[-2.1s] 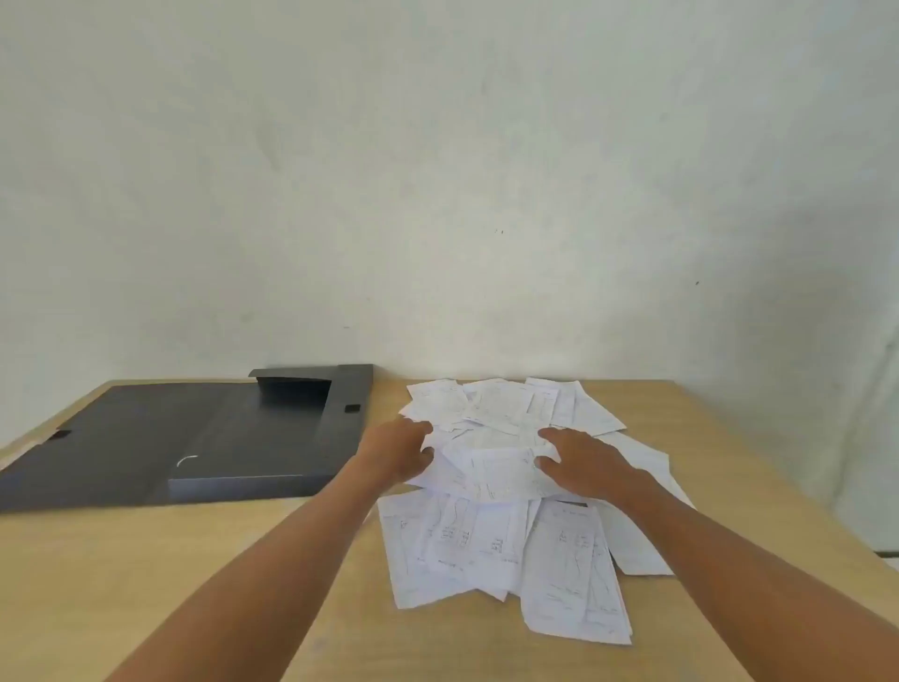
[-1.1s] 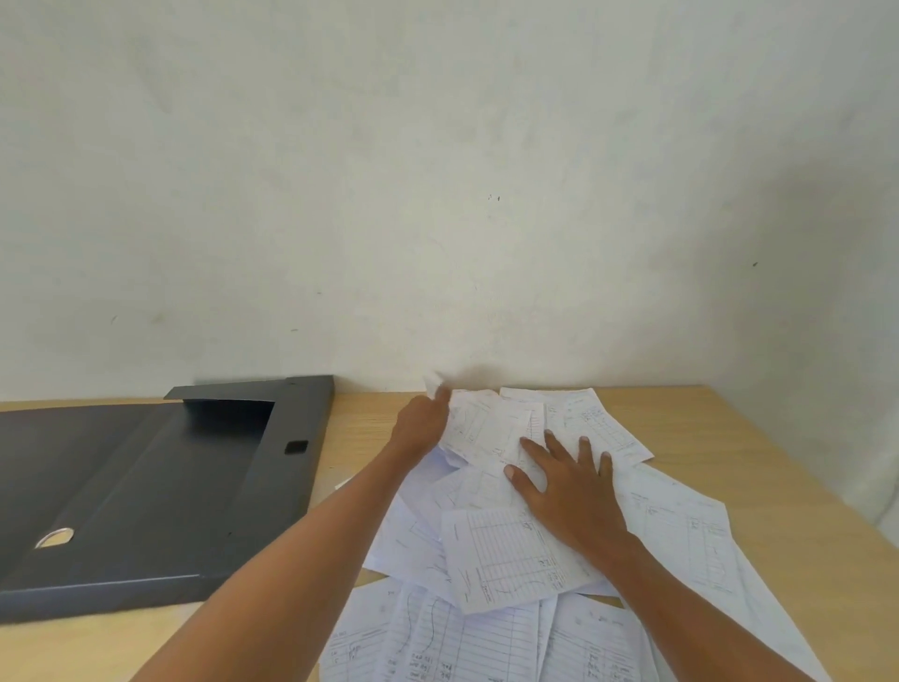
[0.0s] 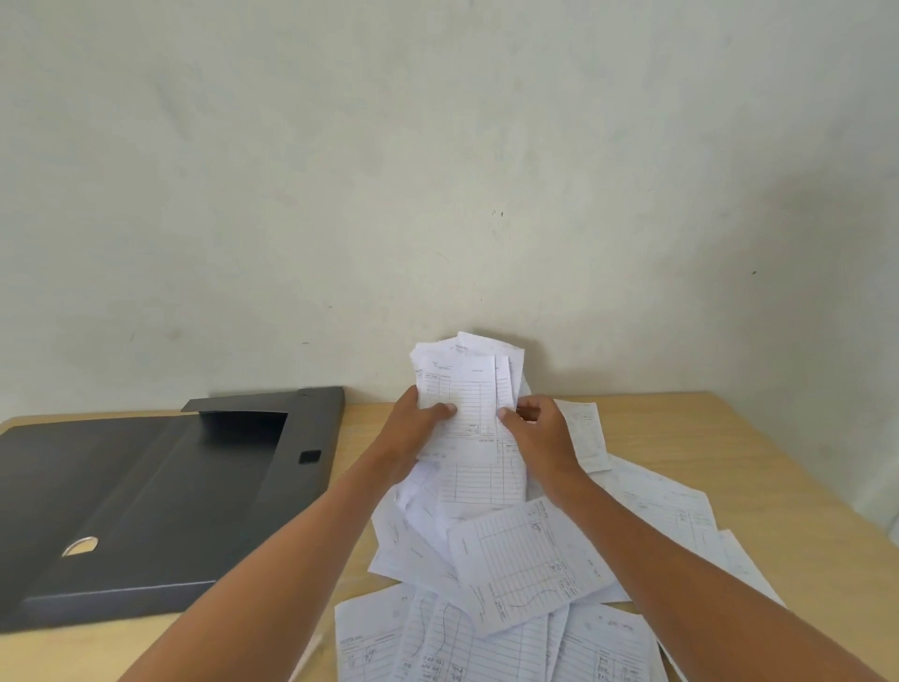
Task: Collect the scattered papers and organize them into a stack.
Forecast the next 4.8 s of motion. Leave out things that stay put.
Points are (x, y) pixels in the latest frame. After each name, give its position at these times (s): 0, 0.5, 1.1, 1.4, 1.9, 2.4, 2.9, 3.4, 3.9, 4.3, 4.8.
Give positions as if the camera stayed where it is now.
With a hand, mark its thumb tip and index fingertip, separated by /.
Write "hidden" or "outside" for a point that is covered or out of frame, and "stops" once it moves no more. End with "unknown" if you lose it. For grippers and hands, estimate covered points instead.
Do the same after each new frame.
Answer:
stack of white paper receipts: (471, 419) (468, 413) (454, 420) (444, 420) (441, 399) (449, 395) (403, 358) (459, 398) (463, 412) (454, 377) (451, 419)
left hand: (455, 411)/(451, 395) (459, 397)/(451, 376) (441, 404)/(433, 389) (426, 401)/(415, 386) (426, 359)/(432, 377) (441, 383)/(437, 363) (402, 374)/(392, 355) (445, 386)/(461, 381) (450, 382)/(467, 374) (451, 381)/(443, 355) (435, 409)/(423, 381)
right hand: (503, 409)/(519, 403) (495, 396)/(485, 392) (527, 375)/(534, 371) (558, 355)/(573, 353) (468, 433)/(466, 431) (485, 427)/(479, 432) (523, 407)/(524, 411) (523, 358)/(510, 356) (490, 386)/(521, 386) (483, 368)/(486, 350) (474, 389)/(473, 386)

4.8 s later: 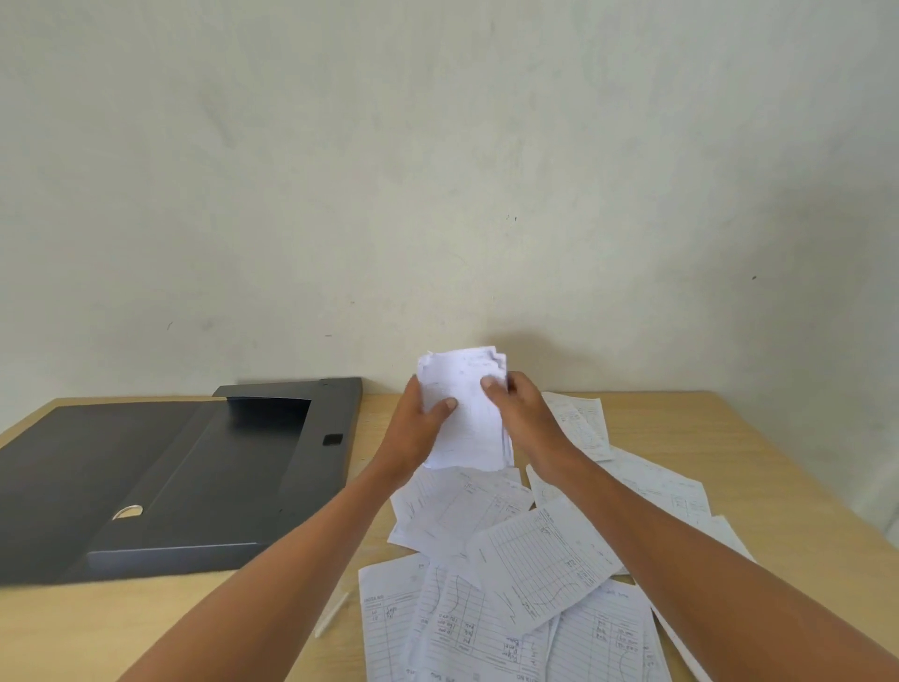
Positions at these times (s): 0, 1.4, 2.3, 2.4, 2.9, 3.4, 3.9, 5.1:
stack of white paper receipts: (465, 408) (459, 429) (449, 488) (461, 485) (455, 484) (417, 442) (419, 407) (477, 441)
left hand: (451, 398)/(439, 372) (440, 417)/(435, 405) (430, 465)/(427, 454) (439, 471)/(441, 459) (430, 467)/(443, 464) (384, 427)/(380, 413) (386, 394)/(381, 384) (472, 430)/(478, 407)
right hand: (487, 379)/(486, 377) (558, 391)/(565, 375) (619, 503)/(688, 497) (597, 501)/(668, 492) (541, 496)/(570, 479) (571, 428)/(570, 409) (574, 372)/(577, 352) (491, 406)/(492, 403)

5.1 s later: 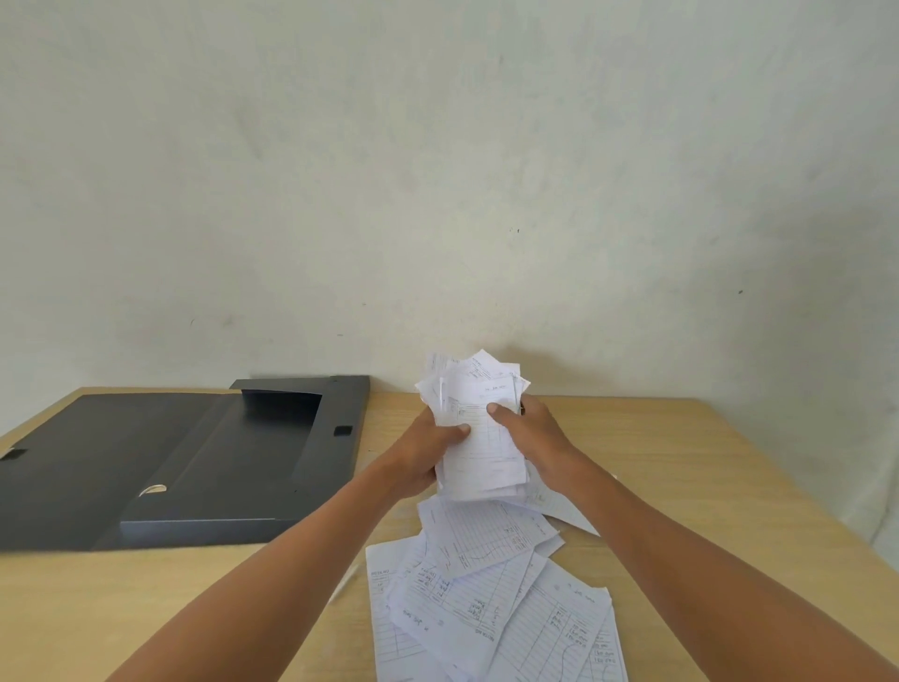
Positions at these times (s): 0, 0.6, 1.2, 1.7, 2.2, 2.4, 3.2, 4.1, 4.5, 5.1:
stack of white paper receipts: (478, 433) (475, 457) (479, 457) (468, 461) (483, 470) (488, 473) (466, 450) (452, 444) (426, 427) (417, 442)
single white receipt sheet: (482, 532) (482, 532) (482, 532) (482, 532) (482, 532) (482, 532) (482, 532) (482, 532) (482, 532) (525, 534)
left hand: (473, 422)/(479, 403) (467, 454)/(471, 436) (472, 454)/(478, 433) (461, 444)/(469, 429) (479, 464)/(483, 442) (483, 471)/(487, 449) (460, 440)/(460, 429) (437, 426)/(441, 415) (414, 425)/(405, 402) (405, 433)/(399, 413)
right hand: (491, 401)/(492, 400) (541, 393)/(536, 401) (525, 366)/(522, 363) (525, 338)/(520, 341) (497, 376)/(504, 361) (496, 376)/(500, 381) (505, 412)/(509, 428) (527, 407)/(527, 410) (498, 419)/(498, 426) (521, 483)/(517, 478)

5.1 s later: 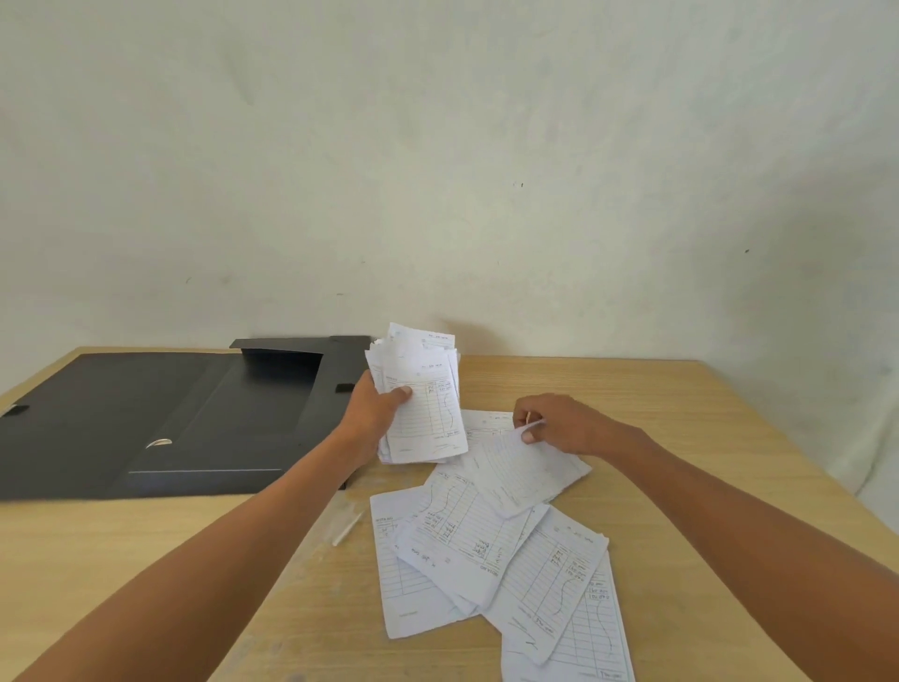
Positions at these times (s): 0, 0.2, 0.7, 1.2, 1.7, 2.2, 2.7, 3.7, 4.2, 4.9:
stack of white paper receipts: (419, 399) (428, 400) (452, 420) (417, 451) (440, 471) (439, 465) (434, 452) (439, 421) (432, 413) (456, 433)
single white receipt sheet: (531, 471) (510, 430) (461, 458) hidden hidden hidden hidden hidden hidden hidden
left hand: (408, 390)/(400, 371) (422, 389)/(412, 365) (446, 374)/(456, 373) (408, 438)/(409, 430) (422, 466)/(426, 457) (430, 466)/(433, 465) (427, 448)/(430, 442) (427, 427)/(430, 414) (413, 403)/(410, 379) (438, 419)/(443, 402)
right hand: (521, 439)/(518, 434) (515, 383)/(508, 384) (474, 378)/(452, 379) (547, 506)/(584, 496) (512, 453)/(538, 469) (517, 493)/(522, 482) (542, 475)/(532, 460) (502, 469)/(498, 455) (567, 353)/(567, 334) (486, 361)/(527, 357)

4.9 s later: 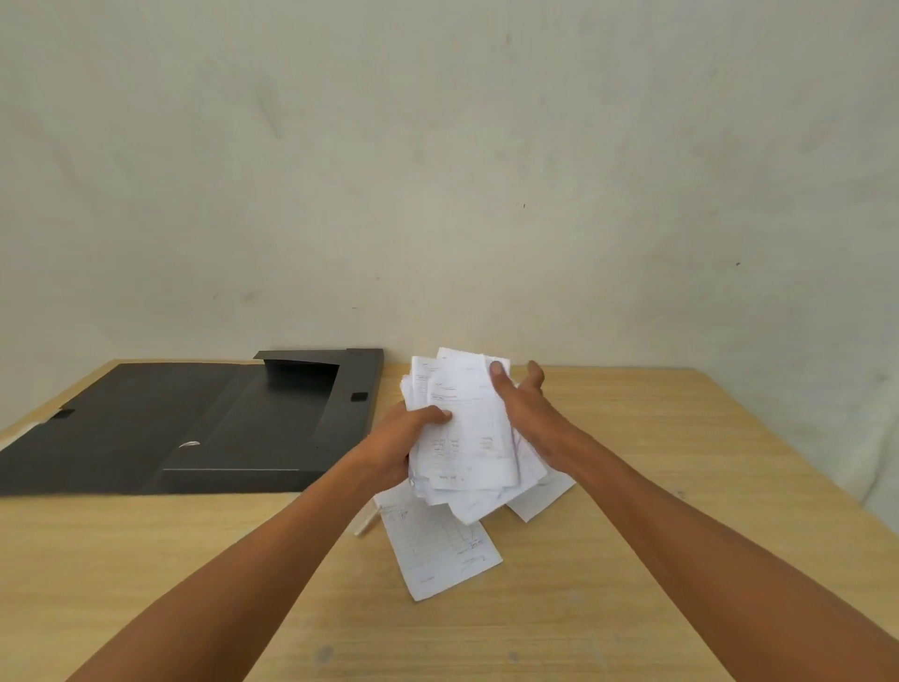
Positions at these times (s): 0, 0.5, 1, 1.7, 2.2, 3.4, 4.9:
stack of white paper receipts: (466, 433) (450, 449) (443, 441) (460, 452) (459, 434) (535, 459) (507, 404)
left hand: (450, 419)/(454, 404) (430, 439)/(432, 433) (423, 434)/(428, 429) (440, 445)/(445, 440) (439, 426)/(441, 418) (424, 492)/(412, 479) (492, 395)/(457, 370)
right hand: (494, 365)/(532, 363) (483, 448)/(523, 445) (535, 434)/(528, 436) (524, 461)/(533, 445) (598, 345)/(595, 331) (549, 456)/(535, 443) (526, 392)/(532, 383)

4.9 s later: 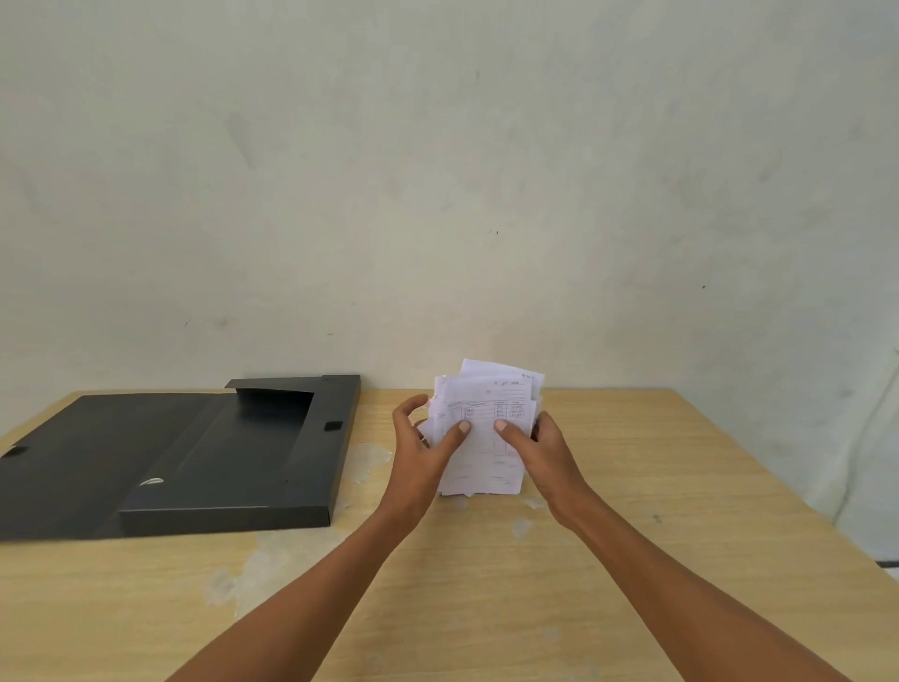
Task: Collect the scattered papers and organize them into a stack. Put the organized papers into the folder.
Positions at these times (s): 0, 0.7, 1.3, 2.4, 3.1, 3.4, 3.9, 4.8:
stack of white paper receipts: (482, 432) (478, 435) (480, 436) (487, 440) (469, 451) (469, 456) (484, 443) (481, 449)
left hand: (466, 423)/(431, 397) (468, 435)/(441, 409) (480, 438)/(455, 404) (485, 431)/(466, 409) (479, 440)/(458, 401) (483, 447)/(461, 402) (477, 434)/(464, 404) (472, 430)/(457, 420)
right hand: (500, 419)/(507, 409) (493, 438)/(505, 419) (488, 444)/(499, 420) (490, 436)/(509, 415) (449, 429)/(457, 372) (445, 436)/(443, 387) (496, 440)/(496, 421) (499, 449)/(503, 431)

